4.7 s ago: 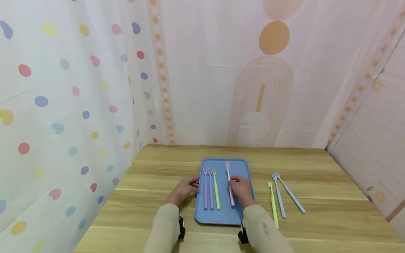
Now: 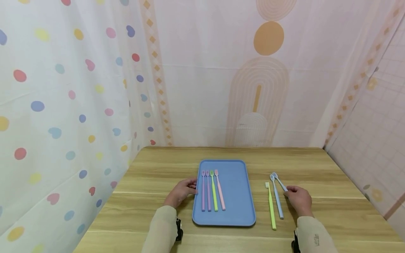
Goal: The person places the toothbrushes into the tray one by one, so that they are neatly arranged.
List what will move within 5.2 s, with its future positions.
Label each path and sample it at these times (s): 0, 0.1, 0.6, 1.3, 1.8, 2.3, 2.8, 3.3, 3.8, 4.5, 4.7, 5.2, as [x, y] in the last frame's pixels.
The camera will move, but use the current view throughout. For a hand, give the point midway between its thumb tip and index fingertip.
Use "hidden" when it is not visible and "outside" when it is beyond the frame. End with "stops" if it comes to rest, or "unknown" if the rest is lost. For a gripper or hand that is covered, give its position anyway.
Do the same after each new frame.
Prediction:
light blue toothbrush: [288, 193] [288, 193] [288, 191] [288, 185] [284, 181] [266, 176] [253, 178] [247, 179] [239, 182] [233, 185] [230, 186] [227, 187]
right hand: [276, 189] [276, 190] [277, 189] [277, 184] [272, 177] [255, 173] [242, 175] [236, 177] [229, 180] [223, 183] [221, 183] [217, 185]

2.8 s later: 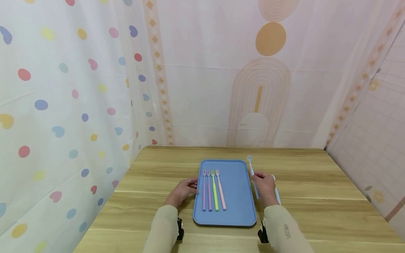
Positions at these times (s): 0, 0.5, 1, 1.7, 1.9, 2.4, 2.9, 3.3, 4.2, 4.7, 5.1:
light blue toothbrush: [254, 178] [248, 180] [240, 182] [234, 185] [231, 186] [228, 187] [227, 190] stops
right hand: [243, 175] [237, 177] [230, 180] [224, 183] [221, 183] [218, 185] [217, 188] [220, 183] [256, 174] [270, 184] [270, 190]

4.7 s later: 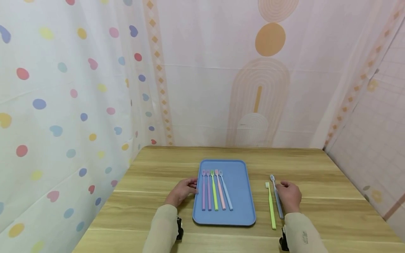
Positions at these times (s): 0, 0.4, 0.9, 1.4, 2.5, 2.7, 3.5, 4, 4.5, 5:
light blue toothbrush: [277, 197] [277, 197] [277, 197] [276, 196] [274, 188] [271, 187] [255, 184] [245, 184] [237, 186] [232, 188]
right hand: [269, 184] [269, 189] [267, 192] [268, 192] [264, 184] [260, 183] [246, 181] [236, 180] [228, 182] [223, 185]

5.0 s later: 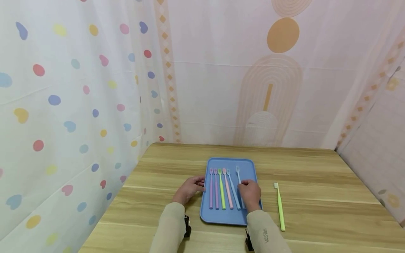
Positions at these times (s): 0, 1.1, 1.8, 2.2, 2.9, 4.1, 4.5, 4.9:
lime green toothbrush: [280, 207] [280, 207] [280, 207] [280, 206] [280, 206] [274, 199] [269, 195] [260, 190]
right hand: [231, 183] [233, 184] [249, 178] [266, 183] [270, 196] [264, 190] [259, 187] [249, 182]

